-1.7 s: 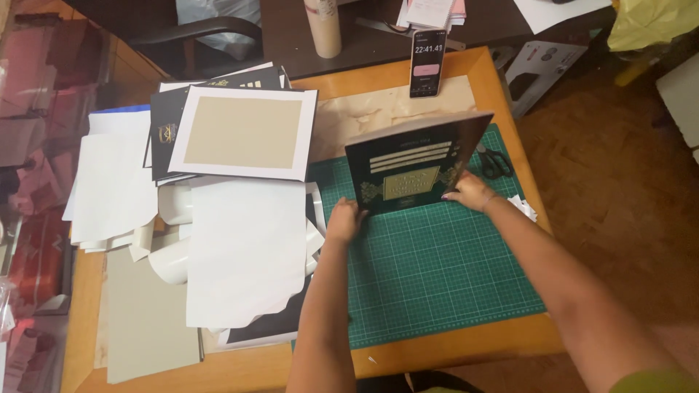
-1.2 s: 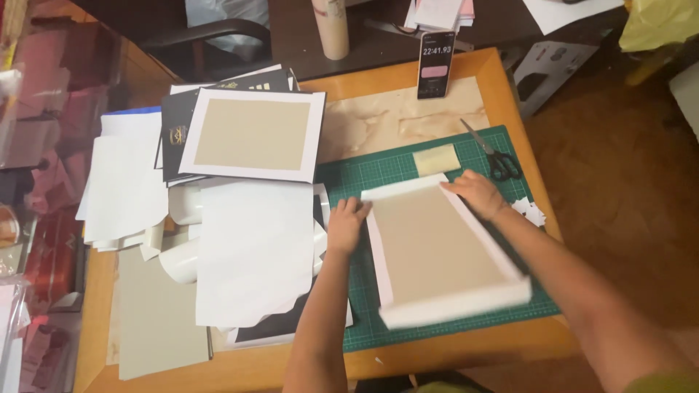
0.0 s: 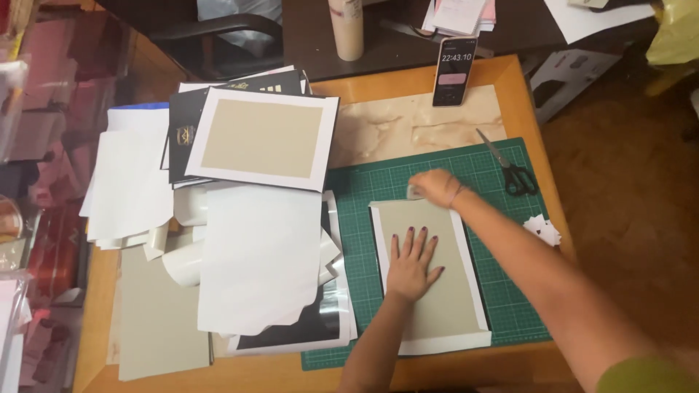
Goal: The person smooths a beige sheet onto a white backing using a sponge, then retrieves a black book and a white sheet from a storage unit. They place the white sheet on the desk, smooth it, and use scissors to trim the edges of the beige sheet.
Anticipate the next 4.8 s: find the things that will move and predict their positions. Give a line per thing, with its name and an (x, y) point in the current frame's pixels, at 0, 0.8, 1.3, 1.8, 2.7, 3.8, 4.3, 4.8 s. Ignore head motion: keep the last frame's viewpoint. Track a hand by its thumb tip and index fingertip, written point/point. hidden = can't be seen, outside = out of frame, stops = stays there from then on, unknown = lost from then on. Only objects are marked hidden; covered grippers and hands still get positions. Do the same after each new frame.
small beige smoothing sponge: (415, 191) (403, 207) (393, 185) (387, 219) (390, 210) (435, 197) (435, 195) (424, 198)
right hand: (414, 191)/(412, 187) (403, 211)/(406, 212) (396, 190)/(397, 187) (387, 223)/(389, 222) (384, 224)/(373, 216) (441, 201)/(437, 200) (441, 198)/(437, 198) (429, 194)/(422, 198)

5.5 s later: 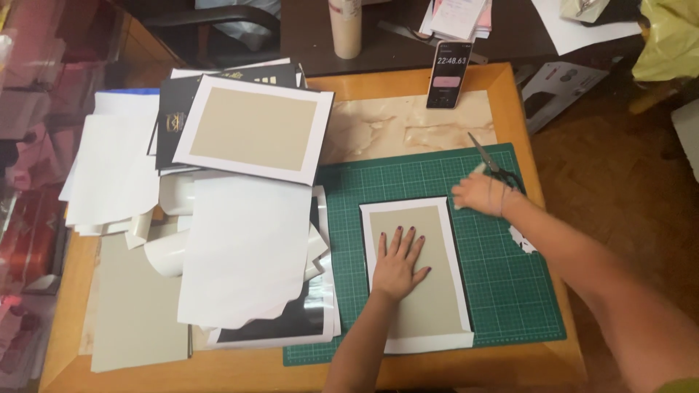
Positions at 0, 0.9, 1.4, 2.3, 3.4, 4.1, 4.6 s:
black book cover board with beige back: (414, 273) (415, 272) (414, 274) (408, 198) (429, 268) (435, 179) (434, 258)
small beige smoothing sponge: (476, 174) (441, 167) stops
left hand: (430, 267)/(424, 237) (390, 249)/(382, 228) (368, 254)/(362, 236) (378, 221)/(385, 220) (377, 254)/(387, 235) (380, 217)/(374, 219) (365, 219)/(372, 213)
right hand: (460, 202)/(462, 202) (444, 225)/(450, 209) (452, 226)/(456, 212) (428, 164)/(445, 123) (463, 233)/(448, 219) (462, 207)/(465, 208) (462, 213)/(451, 203)

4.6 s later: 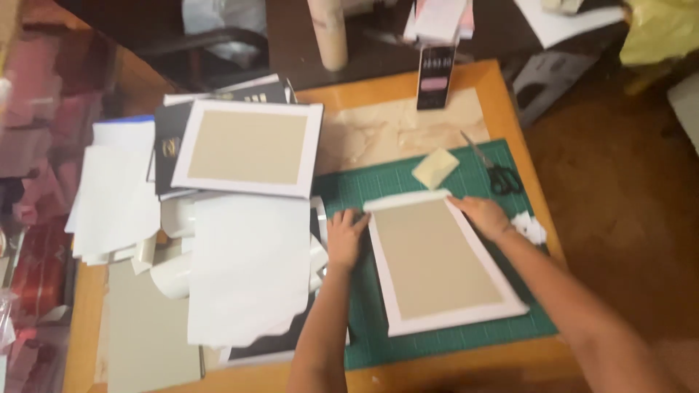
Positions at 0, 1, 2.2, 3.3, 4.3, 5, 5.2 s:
black book cover board with beige back: (435, 260) (421, 265) (419, 263) (422, 268) stops
small beige smoothing sponge: (435, 168) (429, 177) (414, 189) (387, 208) (374, 198) (368, 202) (380, 216)
left hand: (363, 227)/(369, 220) (408, 236)/(400, 202) (430, 251)/(422, 227) (428, 258)/(433, 244) stops
right hand: (459, 213)/(448, 203) (428, 185)/(421, 168) (418, 190)/(415, 185) (389, 215)/(387, 213) (376, 199)/(380, 200) (368, 200)/(371, 204) (390, 223)/(377, 216)

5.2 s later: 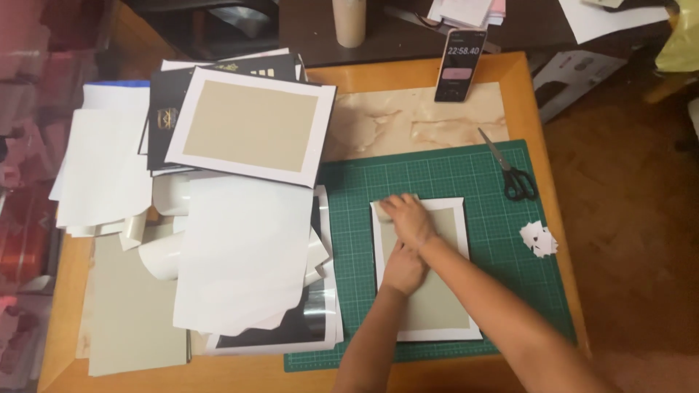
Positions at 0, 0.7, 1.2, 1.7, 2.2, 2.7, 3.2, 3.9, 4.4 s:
small beige smoothing sponge: (386, 210) (445, 181) (429, 193) (432, 203) (451, 180) (448, 185) (389, 192) (469, 162) (467, 162)
left hand: (431, 258)/(433, 247) (432, 255)/(439, 241) (432, 254)/(439, 240) (432, 252)/(439, 238) (432, 252)/(439, 239) (432, 254)/(438, 240) (432, 254)/(438, 246) (382, 246)/(388, 226) (395, 257)/(381, 228)
right hand: (395, 218)/(382, 209) (458, 187)/(447, 184) (442, 196)/(436, 199) (429, 203)/(428, 201) (460, 181)/(453, 180) (452, 191)/(450, 183) (391, 201)/(392, 189) (469, 166)/(483, 160) (464, 209)/(476, 196)

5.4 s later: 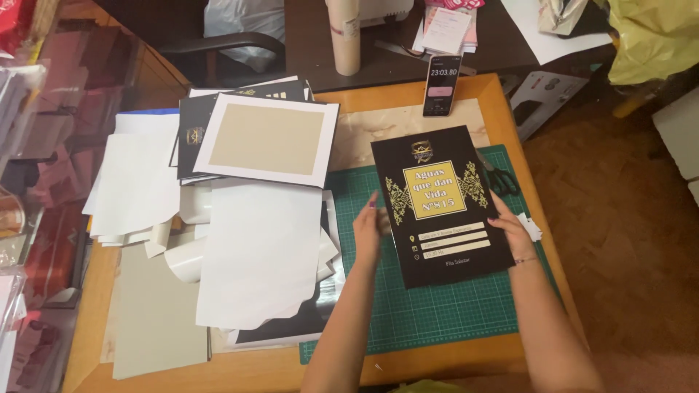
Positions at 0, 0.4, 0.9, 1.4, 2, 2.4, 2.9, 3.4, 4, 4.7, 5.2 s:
black book cover board with beige back: (441, 204) (392, 175) (305, 153) (277, 137) (258, 120) (256, 129) (238, 125) stops
glossy black printed sheet with white back: (309, 312) (309, 312) (309, 312) (309, 312) (309, 312) (309, 312) (309, 312) (309, 312) (309, 312) (319, 264) (374, 238)
loose white backing sheet: (260, 253) (260, 253) (260, 253) (260, 253) (260, 253) (260, 253) (260, 253) (260, 253) (241, 246) (233, 245) (231, 249)
left hand: (372, 205)/(377, 196) (355, 205)/(357, 207) (300, 187)/(304, 191) (261, 176)/(271, 179) (207, 156)/(206, 154) (221, 153)/(197, 141) (229, 156)/(204, 145) (348, 249)/(346, 231) (305, 248)/(309, 230) (311, 251)/(308, 231) (310, 254)/(308, 233)
right hand: (489, 223)/(486, 188) (510, 185)/(461, 177) (376, 161)/(383, 149) (341, 145)/(352, 126) (334, 120)/(341, 106) (326, 138)/(336, 120) (310, 130)/(322, 108) (375, 219)/(371, 203) (341, 221)/(343, 188) (349, 198)/(348, 193) (452, 182)/(452, 176)

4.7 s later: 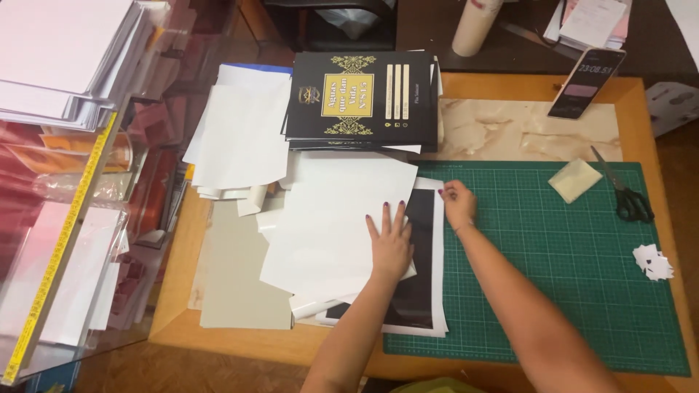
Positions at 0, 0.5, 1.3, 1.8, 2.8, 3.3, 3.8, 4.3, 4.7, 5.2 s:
glossy black printed sheet with white back: (417, 260) (472, 242) (573, 201) (506, 225) (535, 246) (547, 257) (536, 258) (543, 256) (562, 252) (562, 254)
left hand: (411, 245)/(410, 223) (408, 247)/(407, 225) (470, 229)/(443, 217) (452, 204)/(455, 207) (474, 266)/(441, 243) (484, 256)/(469, 255) (457, 258)/(446, 248) (467, 262)/(467, 272) (493, 249)/(494, 256) (485, 245)/(489, 257)
right hand: (442, 193)/(443, 188) (561, 196)/(564, 189) (674, 212)/(676, 225) (567, 253)/(576, 214) (532, 284)/(517, 279) (522, 294)/(502, 300) (472, 279)/(475, 273) (471, 261)/(474, 251) (491, 250)/(492, 249) (490, 252)/(490, 253)

